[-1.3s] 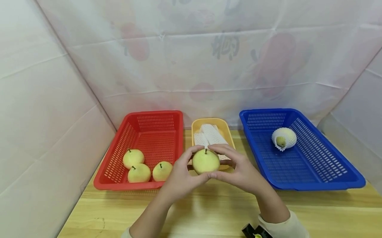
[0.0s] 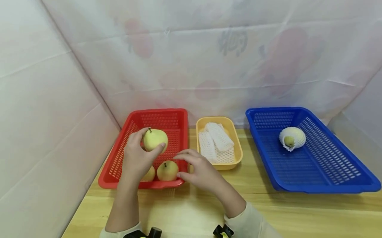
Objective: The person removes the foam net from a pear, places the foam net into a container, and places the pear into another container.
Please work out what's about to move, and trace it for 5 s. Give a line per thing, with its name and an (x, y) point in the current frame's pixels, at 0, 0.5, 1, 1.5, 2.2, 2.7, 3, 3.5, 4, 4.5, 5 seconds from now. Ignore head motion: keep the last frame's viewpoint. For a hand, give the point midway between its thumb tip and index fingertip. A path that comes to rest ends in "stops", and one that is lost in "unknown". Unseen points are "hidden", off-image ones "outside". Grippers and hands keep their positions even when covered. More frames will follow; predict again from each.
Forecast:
yellow pear: (155, 141) (157, 151) (158, 155) (158, 157) stops
white foam net: (292, 138) (292, 138) (292, 138) (292, 138) (292, 138) (292, 138) (292, 138) (289, 138) (291, 138) (287, 146) (289, 144)
left hand: (158, 138) (161, 144) (162, 152) (161, 153) (177, 151) (229, 170) (271, 182) (290, 191) (290, 191) stops
right hand: (177, 168) (177, 172) (177, 174) (177, 174) (184, 171) (254, 152) (287, 143) (297, 147) (307, 146) (298, 149) (303, 146)

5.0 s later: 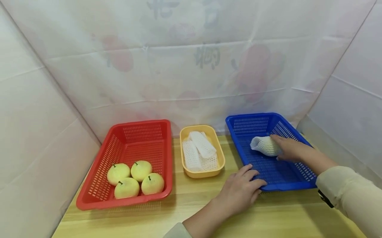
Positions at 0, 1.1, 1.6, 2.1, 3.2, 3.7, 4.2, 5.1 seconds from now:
yellow pear: (270, 146) (276, 156) (268, 146) (241, 151) (207, 188) (207, 196) (207, 198) (206, 200)
white foam net: (266, 146) (273, 155) (267, 146) (241, 152) (207, 187) (207, 194) stops
left hand: (268, 189) (268, 190) (257, 175) (229, 164) (210, 186) (210, 195) stops
right hand: (278, 147) (280, 157) (269, 147) (242, 153) (205, 190) (205, 200) stops

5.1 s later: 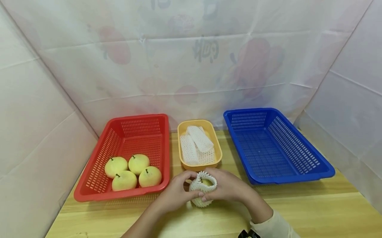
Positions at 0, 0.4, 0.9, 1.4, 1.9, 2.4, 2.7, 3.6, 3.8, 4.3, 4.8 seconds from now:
white foam net: (203, 189) (204, 190) (204, 190) (204, 189) (203, 188) (203, 188) (203, 188) (204, 184) (204, 182) (204, 174) (203, 173)
left hand: (206, 188) (207, 187) (209, 192) (208, 190) (207, 188) (207, 188) (207, 187) (206, 185) (205, 182) (204, 179) (204, 179)
right hand: (203, 192) (202, 189) (205, 189) (208, 189) (208, 184) (210, 184) (207, 185) (208, 181) (208, 180) (210, 176) (210, 175)

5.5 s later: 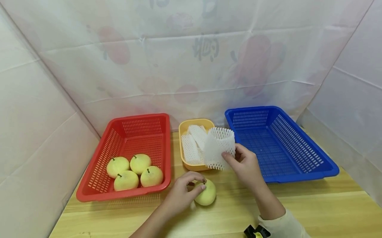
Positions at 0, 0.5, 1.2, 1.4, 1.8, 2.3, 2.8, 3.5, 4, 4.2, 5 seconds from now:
white foam net: (219, 149) (203, 141) (197, 144) (196, 145) (197, 145) (197, 145) (195, 146) (195, 146) (195, 146) (195, 146) (200, 145)
right hand: (226, 153) (213, 137) (204, 145) (198, 152) (205, 152) (204, 154) (203, 157) (203, 152) (204, 149) (204, 149) (208, 158)

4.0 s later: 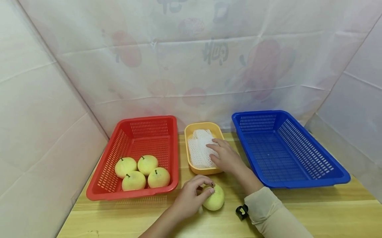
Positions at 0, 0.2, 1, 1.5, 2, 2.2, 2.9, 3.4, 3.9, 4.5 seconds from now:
yellow pear: (213, 198) (213, 198) (213, 197) (213, 197) (213, 197) (213, 196) (213, 191) (209, 179) (196, 169) (158, 139)
left hand: (218, 190) (217, 190) (217, 190) (217, 189) (217, 188) (218, 186) (220, 188) (211, 174) (201, 166) (161, 134)
right hand: (211, 151) (211, 152) (215, 161) (213, 163) (214, 184) (213, 189) (214, 182) (212, 180) (206, 172) (189, 200)

